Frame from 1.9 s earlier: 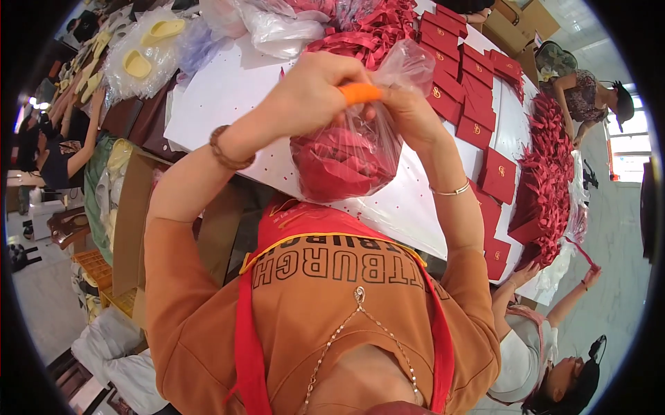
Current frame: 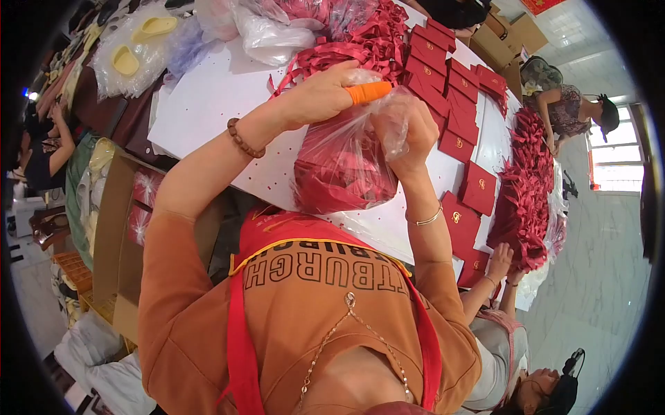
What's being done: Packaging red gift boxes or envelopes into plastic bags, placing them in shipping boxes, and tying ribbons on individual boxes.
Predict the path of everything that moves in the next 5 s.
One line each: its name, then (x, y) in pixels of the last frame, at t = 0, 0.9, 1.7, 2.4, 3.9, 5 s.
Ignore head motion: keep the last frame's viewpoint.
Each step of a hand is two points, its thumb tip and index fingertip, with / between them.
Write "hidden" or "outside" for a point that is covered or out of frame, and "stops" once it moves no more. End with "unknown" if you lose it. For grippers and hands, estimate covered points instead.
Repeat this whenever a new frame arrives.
clear plastic bag of red gift envelopes: (345, 158) (341, 160) (359, 148) (346, 130) (379, 144) (367, 155)
left hand: (379, 83)/(378, 90) (377, 55)/(386, 81) (403, 46)/(375, 81) (324, 84)/(296, 108) (372, 136)/(342, 147) (370, 192)/(355, 181)
right hand: (380, 112)/(388, 108) (364, 120)/(364, 106) (417, 113)/(406, 115) (405, 146)/(396, 163) (441, 161)/(423, 177) (406, 157)/(378, 167)

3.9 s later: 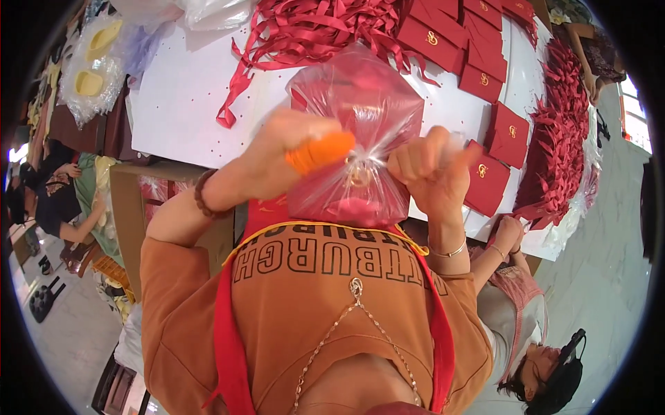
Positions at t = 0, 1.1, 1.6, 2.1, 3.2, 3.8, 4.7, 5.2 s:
clear plastic bag of red gift envelopes: (354, 140) (343, 153) (341, 169) (348, 170) (344, 164) (345, 165) (347, 114) (325, 117)
left hand: (340, 134)/(304, 152) (353, 202)/(333, 187) (387, 202)/(422, 160) (349, 116)/(371, 84) (337, 116)/(353, 55) (351, 120)/(383, 82) (312, 38)/(309, 47) (300, 39)/(310, 52)
right hand: (451, 157)/(427, 173) (397, 157)/(362, 162) (354, 162)/(351, 143) (361, 149)/(372, 147) (375, 137)/(372, 127) (381, 144)/(387, 147) (407, 125)/(405, 108) (400, 75)/(410, 62)

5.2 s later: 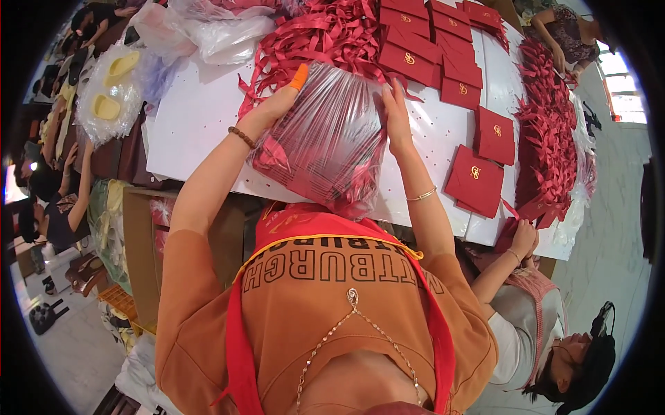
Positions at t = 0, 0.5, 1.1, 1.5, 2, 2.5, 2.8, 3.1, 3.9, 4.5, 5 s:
left hand: (299, 66)/(309, 80) (310, 65)/(325, 87) (313, 49)/(332, 59) (318, 49)/(332, 67) (296, 48)/(318, 57) (298, 65)/(307, 66) (289, 100)/(292, 106) (290, 95)/(292, 101) (275, 108)/(283, 105) (268, 98)/(295, 107) (269, 117)/(280, 117)
right hand: (385, 91)/(394, 81) (388, 88)/(387, 78) (403, 86)/(388, 78) (406, 105)/(389, 104) (407, 101)/(381, 98) (391, 100)/(381, 95) (388, 131)/(379, 126) (388, 129)/(375, 126) (368, 139)/(382, 123) (378, 131)/(386, 114) (363, 147)/(381, 129)

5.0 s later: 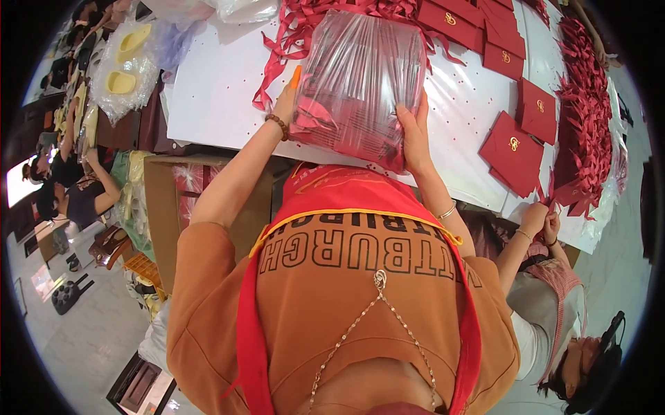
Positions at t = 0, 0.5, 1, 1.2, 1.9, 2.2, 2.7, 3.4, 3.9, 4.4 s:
clear plastic bag of red gift envelopes: (359, 88) (414, 102) (442, 109) (447, 112) (438, 114) (391, 92) (380, 98) (376, 100) (380, 97) (372, 90)
left hand: (297, 75)/(309, 76) (371, 83)/(363, 54) (455, 171)/(472, 117) (457, 179)/(473, 128) (455, 99)/(426, 41) (395, 84)/(371, 25) (400, 117)/(408, 67) (418, 75)/(412, 35) (422, 102)/(414, 59) (308, 13)/(341, 8)
right hand: (402, 108)/(420, 90) (463, 142)/(457, 126) (481, 127)/(488, 105) (475, 134)/(489, 112) (481, 129)/(467, 105) (434, 109)/(436, 86) (410, 46)/(412, 18) (422, 9)/outside (399, 29)/(395, 12) (392, 36)/(404, 11)

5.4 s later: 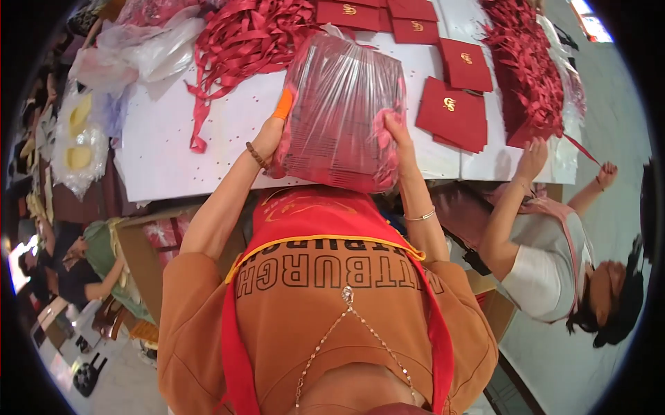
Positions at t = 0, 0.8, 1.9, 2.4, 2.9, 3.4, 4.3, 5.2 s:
clear plastic bag of red gift envelopes: (341, 112) (314, 116) (310, 117) (318, 120) (315, 117) stops
left hand: (284, 93)/(307, 100) (254, 82)/(261, 74) (265, 59)/(272, 49) (277, 39)/(293, 42) (268, 38)/(277, 36) (269, 53)/(276, 44) (265, 69)/(267, 64) (245, 94)/(265, 95)
right hand: (389, 116)/(380, 109) (363, 80)/(376, 66) (355, 59)/(354, 43) (378, 56)/(361, 52) (360, 48)/(342, 53) (373, 58)/(354, 62) (371, 68)/(346, 69) (353, 112)/(345, 104)

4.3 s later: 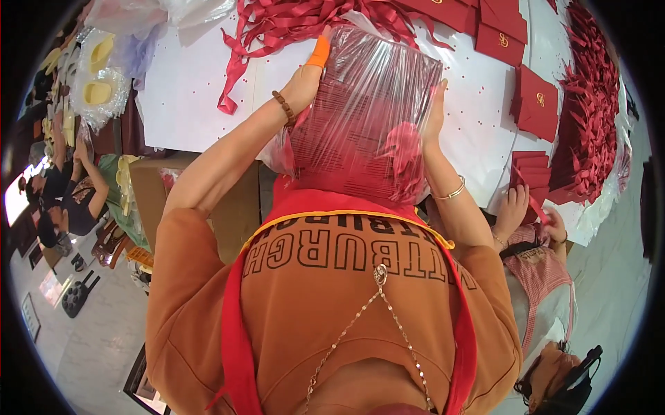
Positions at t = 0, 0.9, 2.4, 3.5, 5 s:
clear plastic bag of red gift envelopes: (361, 112) (363, 112) (363, 113) (358, 94) (305, 90)
left hand: (322, 43)/(326, 33) (292, 67)/(316, 67) (295, 101)/(307, 90) (273, 49)/(304, 40) (242, 46)/(267, 36)
right hand: (446, 80)/(416, 66) (411, 125)/(403, 105) (386, 161)/(423, 124) (439, 106)/(406, 110) (327, 26)/(326, 0)

